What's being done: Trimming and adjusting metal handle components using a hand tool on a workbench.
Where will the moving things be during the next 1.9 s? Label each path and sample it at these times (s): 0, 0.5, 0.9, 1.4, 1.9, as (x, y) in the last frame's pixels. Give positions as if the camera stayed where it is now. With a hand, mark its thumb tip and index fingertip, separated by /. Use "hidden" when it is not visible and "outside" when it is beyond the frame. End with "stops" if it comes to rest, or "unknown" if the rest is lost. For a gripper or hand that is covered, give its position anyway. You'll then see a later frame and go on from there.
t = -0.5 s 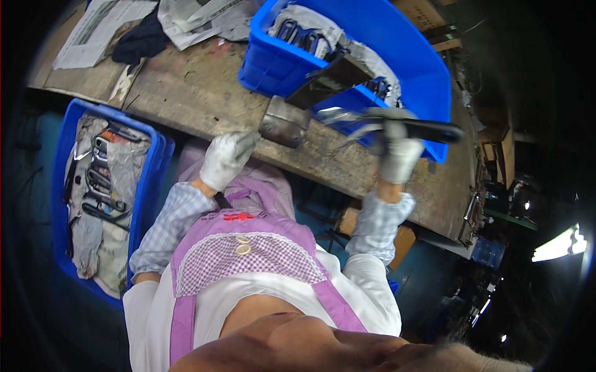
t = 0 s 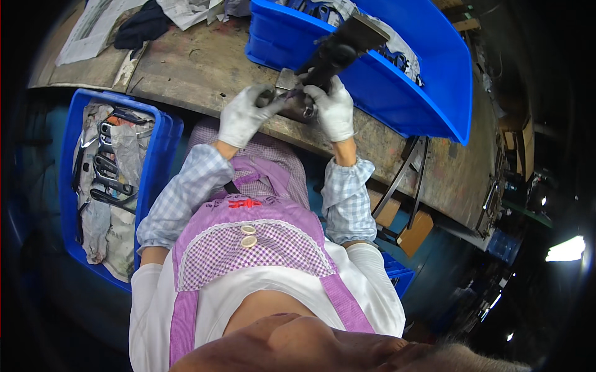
black and silver metal crank handle: (326, 63) (315, 66) (147, 182) (81, 229) (77, 226)
left hand: (275, 106)/(265, 92) (278, 98)/(264, 98) (163, 168)/(160, 157) (103, 205)/(98, 213) (103, 189)/(91, 185)
right hand: (310, 89)/(318, 76) (300, 94)/(303, 81) (254, 149)/(239, 143) (152, 154)/(142, 156) (214, 146)/(201, 145)

